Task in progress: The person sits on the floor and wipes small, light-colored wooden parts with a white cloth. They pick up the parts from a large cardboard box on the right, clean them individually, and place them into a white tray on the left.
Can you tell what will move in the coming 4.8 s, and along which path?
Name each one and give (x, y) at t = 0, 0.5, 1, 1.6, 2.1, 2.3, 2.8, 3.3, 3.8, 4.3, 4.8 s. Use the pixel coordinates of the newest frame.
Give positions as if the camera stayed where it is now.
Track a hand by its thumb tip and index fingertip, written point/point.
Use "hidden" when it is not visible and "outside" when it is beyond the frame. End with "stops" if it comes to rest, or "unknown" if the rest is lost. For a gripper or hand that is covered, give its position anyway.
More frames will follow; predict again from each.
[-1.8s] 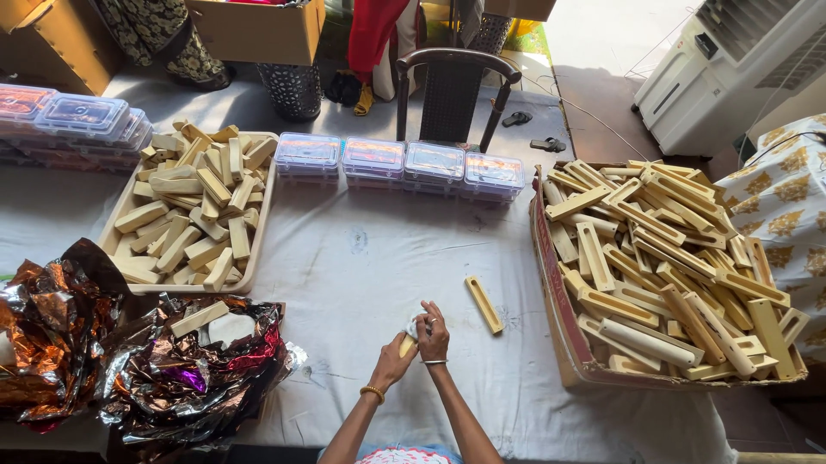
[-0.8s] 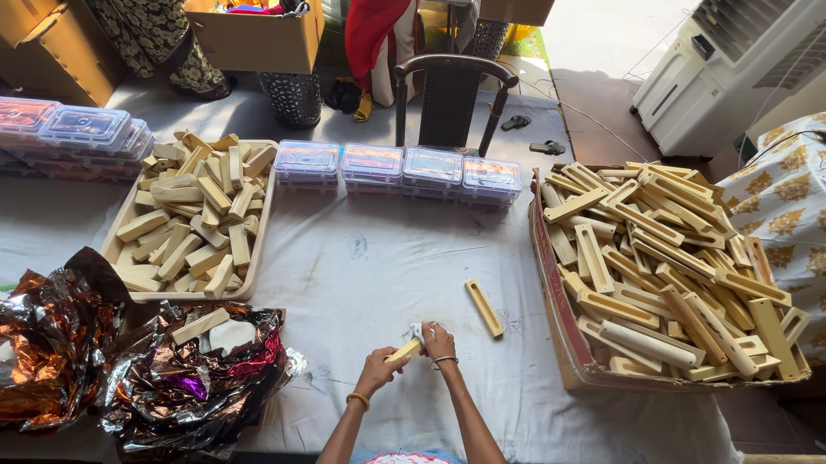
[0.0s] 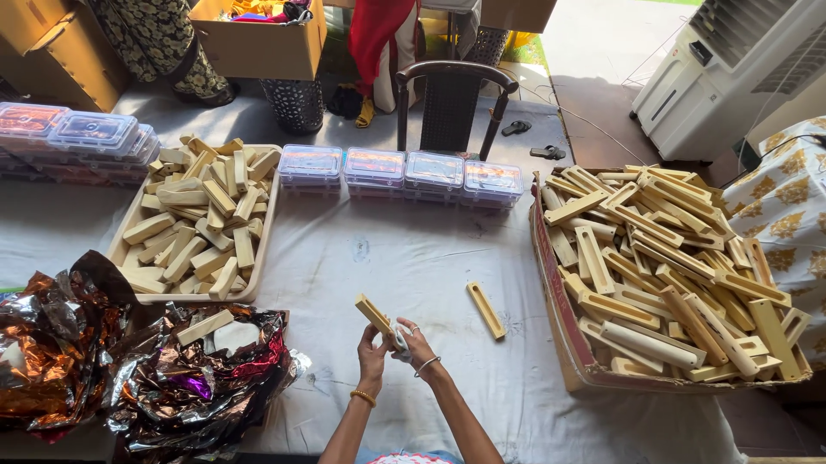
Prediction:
slotted wooden block: (379, 321) (391, 338) (393, 335) (393, 341) (397, 342) (392, 346) (392, 351) (392, 346) (387, 354) (400, 353) (404, 341)
small white wiping cloth: (400, 344) (421, 325) (423, 322) (425, 324) (392, 342) (408, 335) (408, 337) (388, 344) (401, 341) (423, 340) (381, 347)
left hand: (393, 333)/(386, 320) (386, 339)/(377, 332) (391, 343)/(379, 333) (395, 350)/(384, 337) (376, 349)/(381, 341) (371, 350)/(378, 342) (371, 352)/(379, 344) (370, 352)/(378, 343) (367, 356)/(374, 348) (378, 355)/(385, 347) (353, 351)/(370, 348)
right hand: (402, 324)/(395, 324) (428, 317)/(425, 319) (430, 316)/(426, 316) (427, 320)/(428, 316) (391, 349)/(394, 339) (402, 341)/(404, 335) (390, 345)/(398, 341) (382, 353)/(391, 344) (392, 349)/(396, 343) (419, 352)/(418, 337) (368, 374)/(366, 347)

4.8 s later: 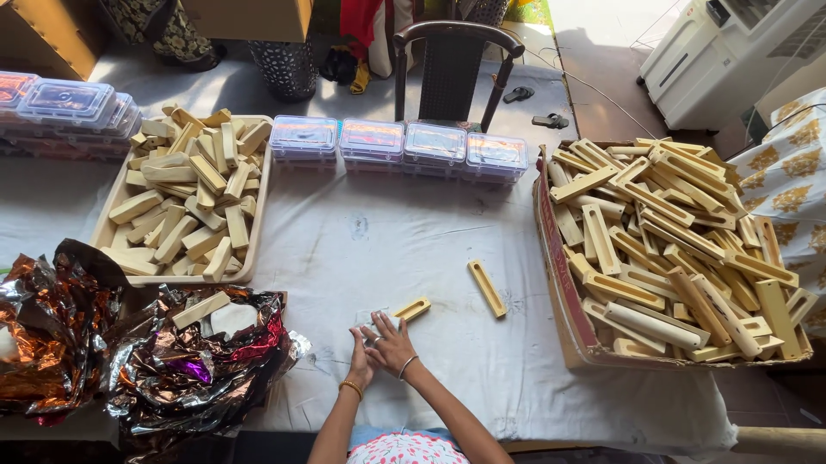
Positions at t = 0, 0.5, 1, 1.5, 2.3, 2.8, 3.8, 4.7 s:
slotted wooden block: (403, 317) (394, 322) (395, 326) (390, 328) (409, 315) (411, 325) (409, 319) (409, 319)
small white wiping cloth: (379, 324) (411, 309) (414, 306) (411, 319) (386, 319) (424, 304) (384, 316) (384, 312)
left hand: (351, 327)/(369, 324) (368, 325)/(386, 323) (386, 333)/(385, 321) (382, 339)/(375, 325) (356, 318)/(384, 317) (398, 343)/(397, 326) (366, 326)/(381, 324) (382, 335)/(379, 322)
right hand: (367, 350)/(364, 323) (395, 323)/(406, 297) (413, 312)/(414, 301) (409, 323)/(402, 307) (379, 338)/(371, 321) (418, 315)/(413, 302) (381, 340)/(369, 322) (378, 337)/(372, 317)

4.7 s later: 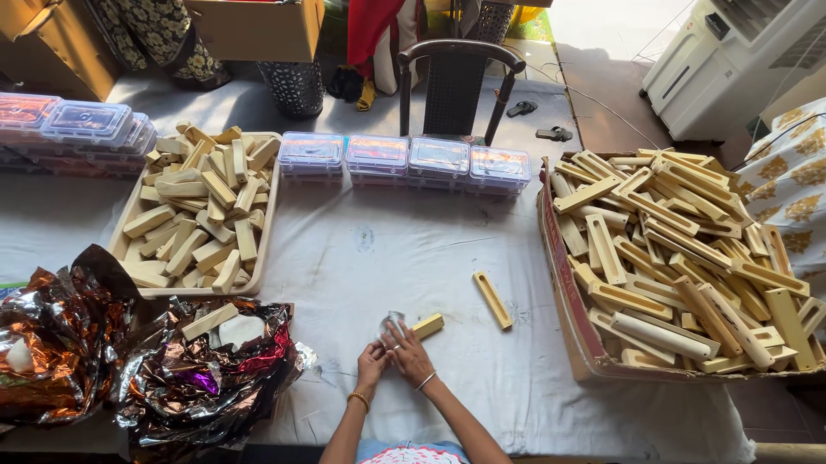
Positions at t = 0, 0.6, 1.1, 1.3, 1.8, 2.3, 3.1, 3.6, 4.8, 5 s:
slotted wooden block: (417, 333) (416, 331) (401, 341) (411, 337) (413, 349) (408, 352) (430, 342) (418, 316) (432, 327) (427, 336)
small white wiping cloth: (391, 326) (380, 342) (411, 320) (374, 344) (426, 321) (410, 332) (448, 318) (450, 318) (437, 320) (444, 320)
left hand: (389, 349)/(387, 336) (375, 340)/(387, 339) (367, 341)/(385, 343) (359, 340)/(377, 340) (400, 353)/(392, 355) (401, 342)/(408, 368) (417, 345)/(415, 365) (407, 329)/(423, 345) (412, 337)/(415, 355) (410, 341)/(412, 359)
right hand: (386, 351)/(380, 331) (391, 353)/(390, 329) (414, 333)/(415, 317) (386, 356)/(376, 340) (428, 334)/(427, 319) (409, 337)/(420, 330) (461, 303)/(448, 313) (466, 311)/(446, 300) (433, 298)/(437, 314) (441, 298)/(444, 313)

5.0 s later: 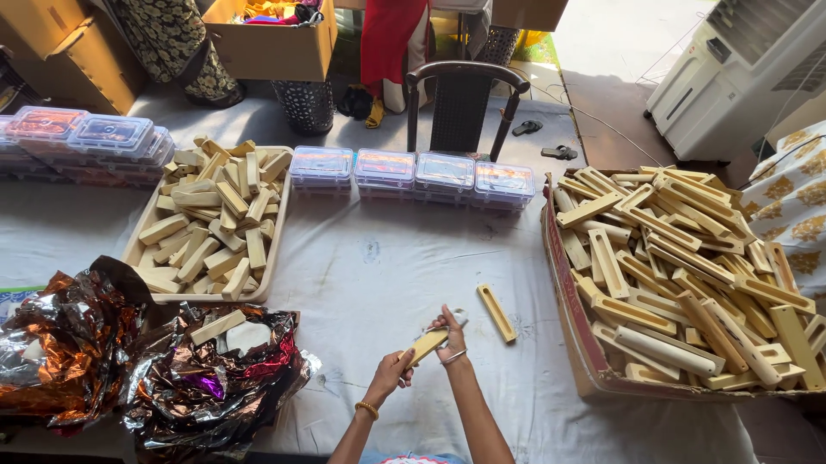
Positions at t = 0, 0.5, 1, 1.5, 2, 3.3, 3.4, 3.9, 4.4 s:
slotted wooden block: (429, 343) (439, 327) (434, 331) (435, 337) (431, 340) (417, 373) (407, 357) (410, 352) (420, 345)
small white wiping cloth: (445, 327) (435, 327) (439, 325) (442, 330) (438, 332) (411, 359) (408, 358) (438, 329) (447, 324)
left hand: (412, 347)/(414, 366) (428, 359)/(410, 349) (410, 342)/(421, 370) (402, 342)/(421, 370) (401, 344)/(415, 375) (403, 353)/(398, 340) (391, 346)/(385, 333) (390, 346)/(382, 349) (399, 346)/(398, 363)
right hand: (443, 305)/(446, 320) (429, 308)/(434, 322) (436, 310)/(433, 319) (435, 315)/(434, 329) (428, 317)/(431, 333) (389, 374)/(394, 367) (394, 376)/(399, 370) (449, 314)/(426, 330) (456, 318)/(448, 316)

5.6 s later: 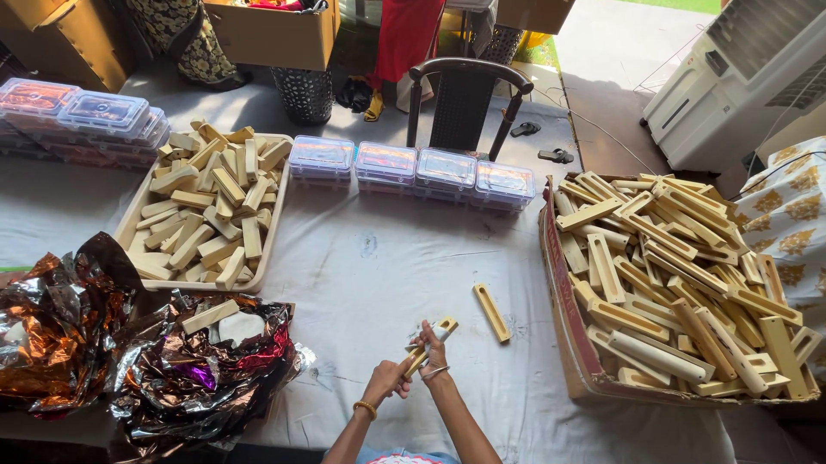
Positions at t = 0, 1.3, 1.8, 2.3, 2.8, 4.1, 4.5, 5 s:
slotted wooden block: (429, 348) (432, 368) (429, 365) (427, 366) (435, 365) (398, 351) (394, 356) (432, 375)
small white wiping cloth: (432, 335) (464, 342) (463, 340) (456, 341) (471, 342) (410, 351) (424, 357) (454, 334)
left hand: (412, 356)/(408, 383) (413, 370)/(412, 401) (411, 366)/(411, 396) (407, 367)/(411, 397) (409, 365)/(415, 396) (382, 339)/(378, 336) (367, 343)/(369, 340) (423, 384)/(421, 404)
right hand: (427, 320)/(430, 335) (463, 322)/(456, 330) (458, 319)/(458, 336) (449, 323)/(451, 339) (467, 319)/(466, 334) (404, 353)/(412, 343) (406, 368)/(410, 362) (442, 324)/(437, 327)

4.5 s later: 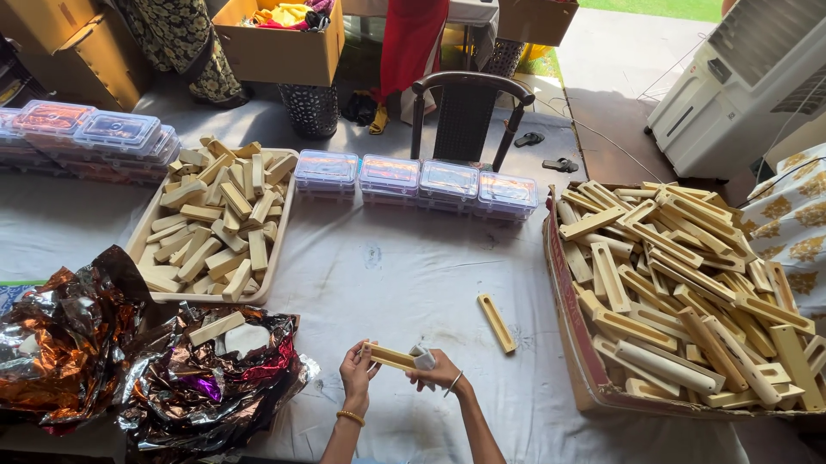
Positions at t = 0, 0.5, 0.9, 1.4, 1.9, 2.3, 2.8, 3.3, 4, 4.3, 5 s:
slotted wooden block: (394, 358) (431, 377) (432, 358) (423, 356) (432, 352) (417, 353) (413, 355) (409, 345) (400, 359) stops
small white wiping cloth: (423, 358) (453, 335) (447, 337) (428, 341) (439, 339) (455, 334) (448, 337) (428, 331) (402, 357) (420, 347) (402, 356)
left hand: (366, 345)/(368, 342) (422, 386)/(420, 406) (411, 367)/(409, 386) (408, 362)/(411, 378) (413, 362)/(413, 378) (400, 356)/(393, 359) (393, 356)/(395, 360) (399, 363)/(393, 347) stops
right hand: (405, 369)/(409, 364) (441, 326)/(436, 329) (430, 329)/(431, 337) (413, 337)/(419, 342) (425, 330)/(430, 336) (440, 325)/(441, 336) (442, 327)/(437, 330) (438, 350)/(436, 327) (402, 373)/(410, 350) (407, 354)/(417, 343) (391, 363)/(407, 347)

